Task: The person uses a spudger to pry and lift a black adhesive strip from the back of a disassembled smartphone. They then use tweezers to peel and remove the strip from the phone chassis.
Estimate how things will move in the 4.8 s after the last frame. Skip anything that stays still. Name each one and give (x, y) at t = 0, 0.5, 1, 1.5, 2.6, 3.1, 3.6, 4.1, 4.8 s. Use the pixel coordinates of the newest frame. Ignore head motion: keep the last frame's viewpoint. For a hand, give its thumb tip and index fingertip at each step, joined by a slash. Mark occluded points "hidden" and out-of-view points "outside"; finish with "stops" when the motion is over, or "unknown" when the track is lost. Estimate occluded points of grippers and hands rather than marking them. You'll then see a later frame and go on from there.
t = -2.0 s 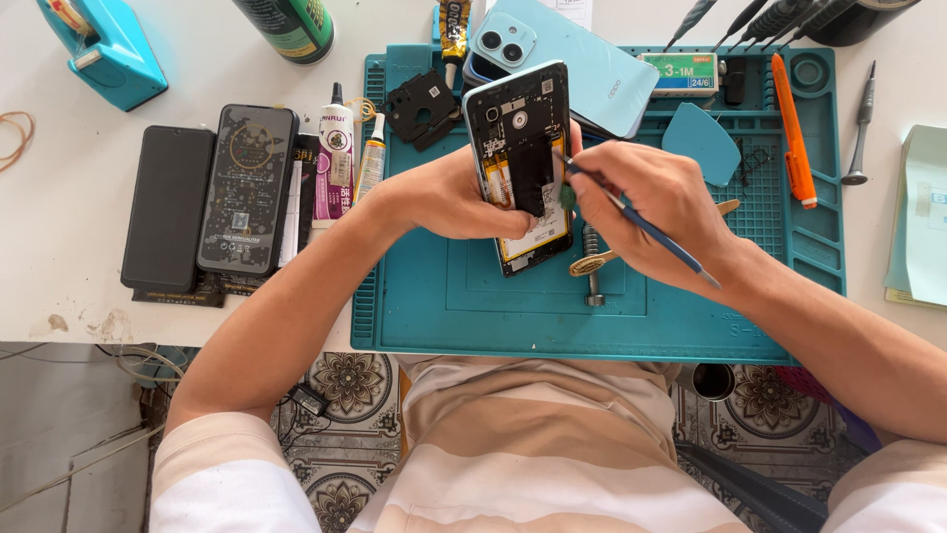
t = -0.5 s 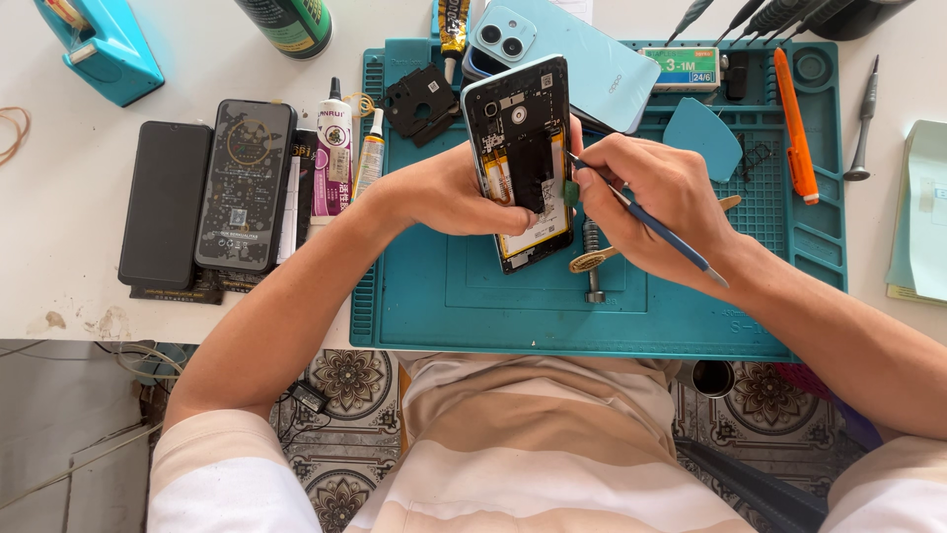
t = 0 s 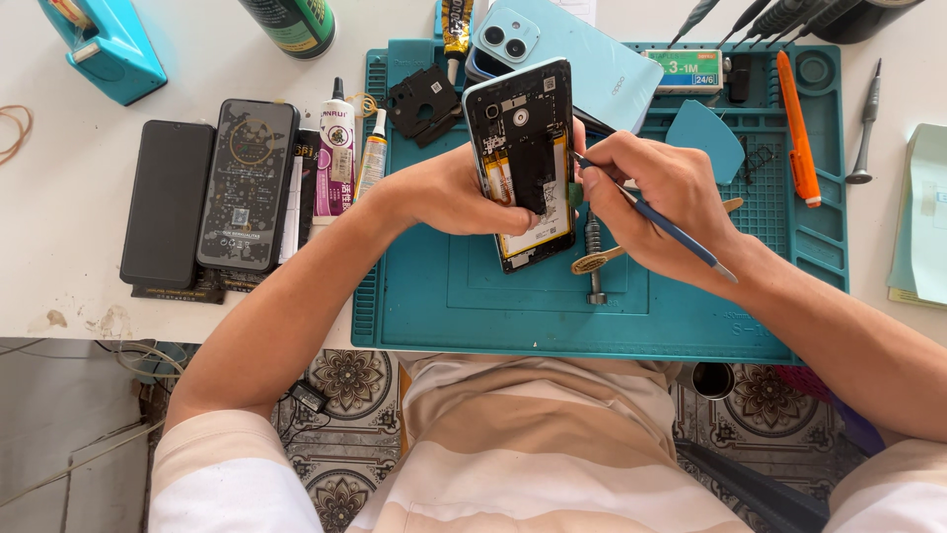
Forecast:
opened smartphone with exposed battery: (522, 164) (527, 181) (530, 195) (528, 196) (529, 201) (531, 169) (537, 173) (534, 172) (529, 174)
blue-handled metal spudger: (660, 222) (688, 189) (694, 188) (685, 190) (678, 206) (672, 207) (651, 217) (623, 233) (624, 240)
left hand: (525, 224)/(581, 147) (553, 176)/(571, 158) (550, 205)/(560, 197) (549, 204)/(558, 197) (540, 232)/(560, 212) (546, 118)/(596, 145) (515, 89)/(598, 141) (549, 111)/(591, 148) (516, 95)/(585, 149)
right hand: (586, 174)/(590, 173) (597, 176)/(589, 163) (604, 207)/(591, 196) (601, 211)/(591, 200) (601, 225)/(591, 210) (604, 203)/(591, 186) (609, 209)/(588, 183) (590, 240)/(562, 224) (579, 241)/(548, 223)

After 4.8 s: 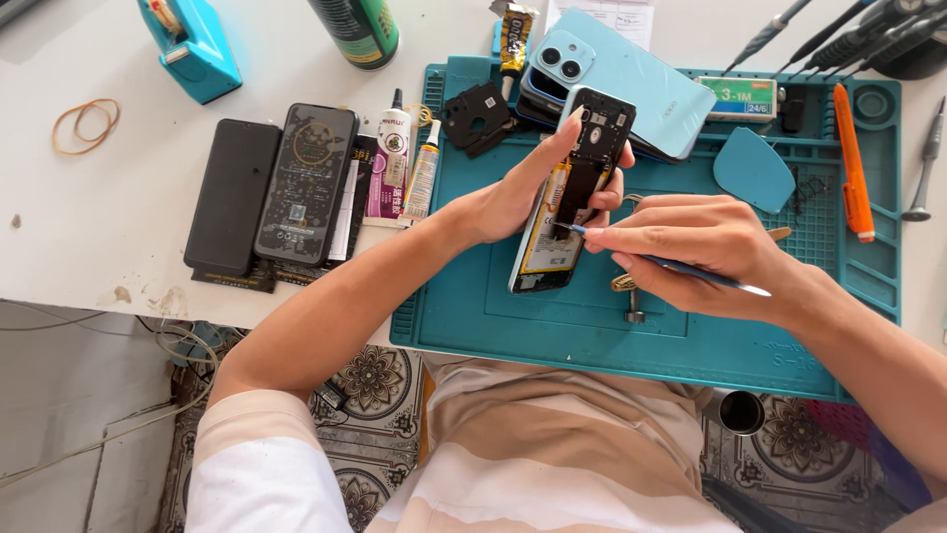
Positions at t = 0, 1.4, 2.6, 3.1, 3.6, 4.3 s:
blue-handled metal spudger: (664, 261) (653, 235) (640, 248) (640, 246) (640, 247) (647, 230)
left hand: (567, 113)/(630, 170) (572, 123)/(621, 174) (567, 121)/(624, 174) (557, 121)/(625, 174) (554, 123)/(624, 176) (543, 115)/(623, 178)
right hand: (617, 258)/(589, 239) (607, 244)/(595, 231) (598, 258)/(577, 238) (595, 259)/(578, 239) (596, 261)/(576, 240) (607, 241)/(586, 228)

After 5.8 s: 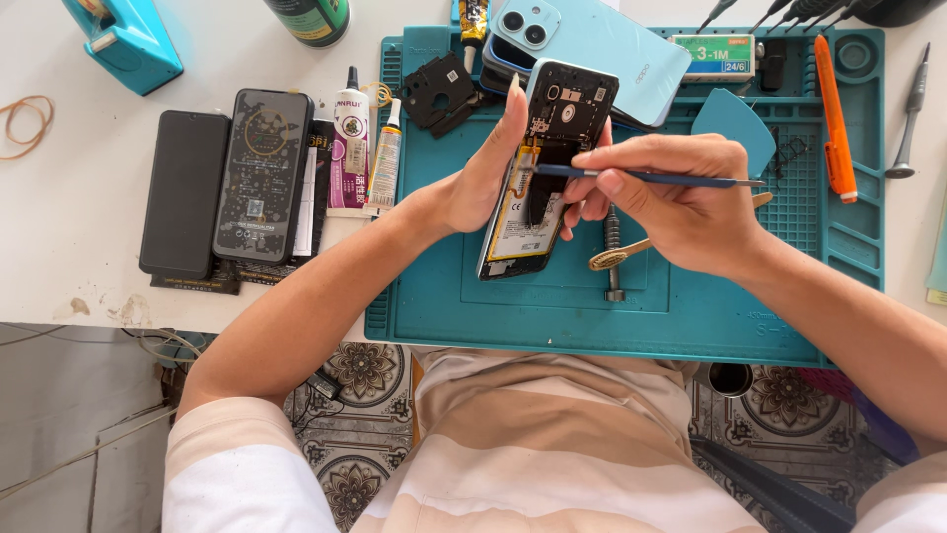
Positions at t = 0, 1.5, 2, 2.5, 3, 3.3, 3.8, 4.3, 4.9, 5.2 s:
blue-handled metal spudger: (645, 176) (644, 160) (643, 156) (641, 154) (642, 155) (640, 161) (656, 149) (655, 155) (659, 164) (657, 187)
left hand: (503, 90)/(599, 165) (504, 91)/(606, 161) (506, 95)/(614, 159) (507, 102)/(608, 163) (508, 98)/(590, 184) (506, 93)/(600, 169) (506, 91)/(588, 188) (505, 96)/(601, 176) (506, 97)/(612, 159) (507, 91)/(600, 166)
right hand: (606, 181)/(582, 163) (610, 163)/(581, 157) (621, 155)/(586, 158) (623, 153)/(584, 160) (617, 156)/(586, 152) (608, 166)/(580, 160) (621, 146)/(596, 143) (622, 154)/(593, 145) (622, 164)/(596, 147) (610, 176)/(601, 161)

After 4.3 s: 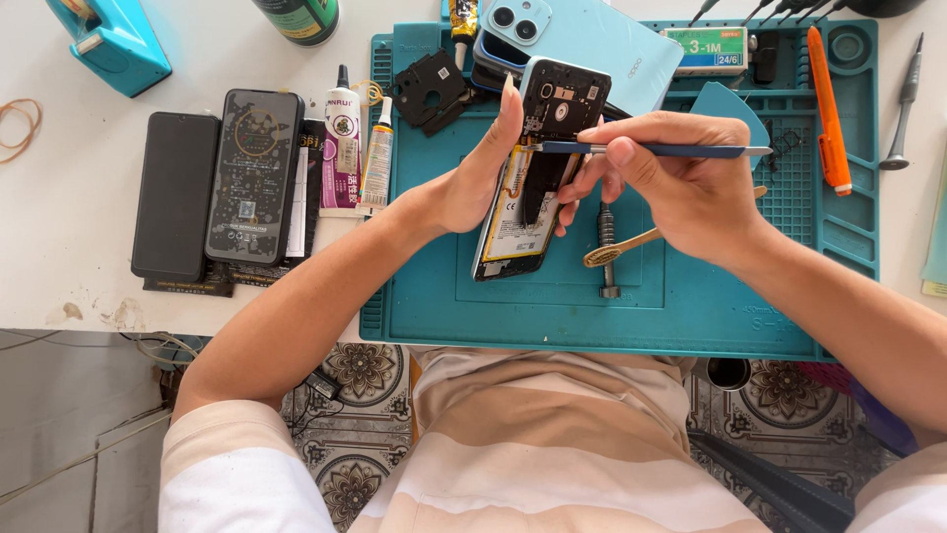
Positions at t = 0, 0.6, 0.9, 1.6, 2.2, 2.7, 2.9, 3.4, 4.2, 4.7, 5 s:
blue-handled metal spudger: (648, 150) (652, 159) (651, 182) (646, 169) stops
left hand: (496, 93)/(595, 172) (498, 94)/(605, 155) (498, 88)/(594, 162) (493, 95)/(594, 163) (500, 89)/(596, 163) (496, 92)/(593, 166) (496, 91)/(597, 159) (493, 91)/(591, 165) stops
right hand: (615, 149)/(587, 140) (615, 159)/(589, 143) (604, 172)/(595, 157) (621, 152)/(594, 181) (612, 158)/(596, 186) (609, 158)/(593, 180) (610, 160)/(596, 186) (605, 162)/(586, 183) (606, 160)/(594, 186) stops

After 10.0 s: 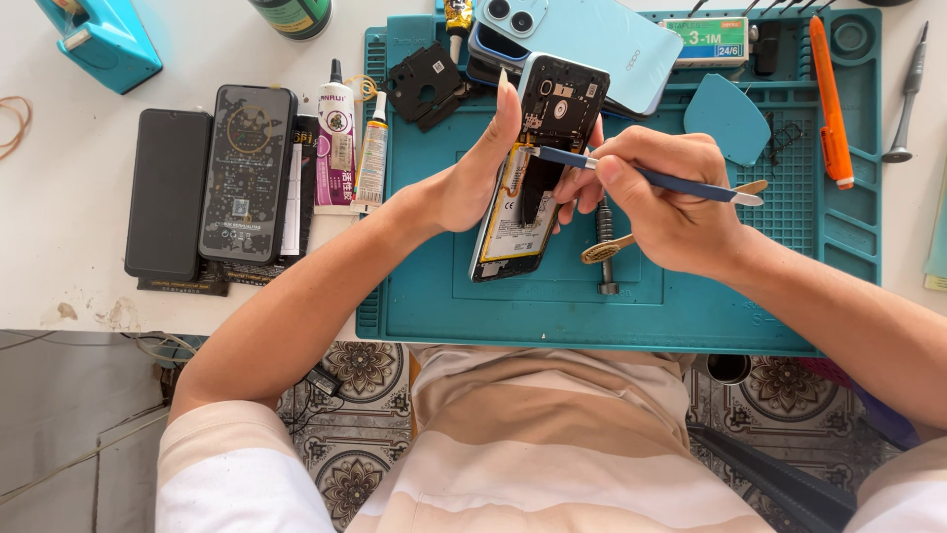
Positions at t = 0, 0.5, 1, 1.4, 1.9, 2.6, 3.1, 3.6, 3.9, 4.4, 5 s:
opened smartphone with exposed battery: (537, 167) (537, 168) (537, 169) (537, 168) (538, 162) (490, 250) stops
blue-handled metal spudger: (644, 175) (645, 175) (644, 176) (646, 176) (665, 153) (732, 98) (628, 143) (550, 59) (542, 109) (579, 100) (588, 114)
curved metal tweezers: hidden hidden hidden hidden hidden (656, 169) (645, 171) (609, 133) (650, 80) (678, 119) (670, 151)
left hand: (490, 90)/(592, 160) (491, 88)/(593, 158) (490, 89)/(598, 157) (491, 90)/(593, 159) (500, 82)/(608, 145) (563, 212)/(556, 191) (581, 135)/(619, 126) (478, 26)/(527, 35) (474, 86)/(520, 87) (559, 123)/(551, 166) (582, 137)/(590, 159)
right hand: (605, 163)/(590, 183) (605, 162)/(593, 184) (608, 159)/(593, 180) (605, 159)/(592, 182) (636, 139)/(598, 161) (682, 75)/(654, 123) (584, 165)/(569, 168) (632, 155)/(648, 137) (648, 94)/(673, 76) (640, 114)/(621, 91) (621, 138)/(607, 115)

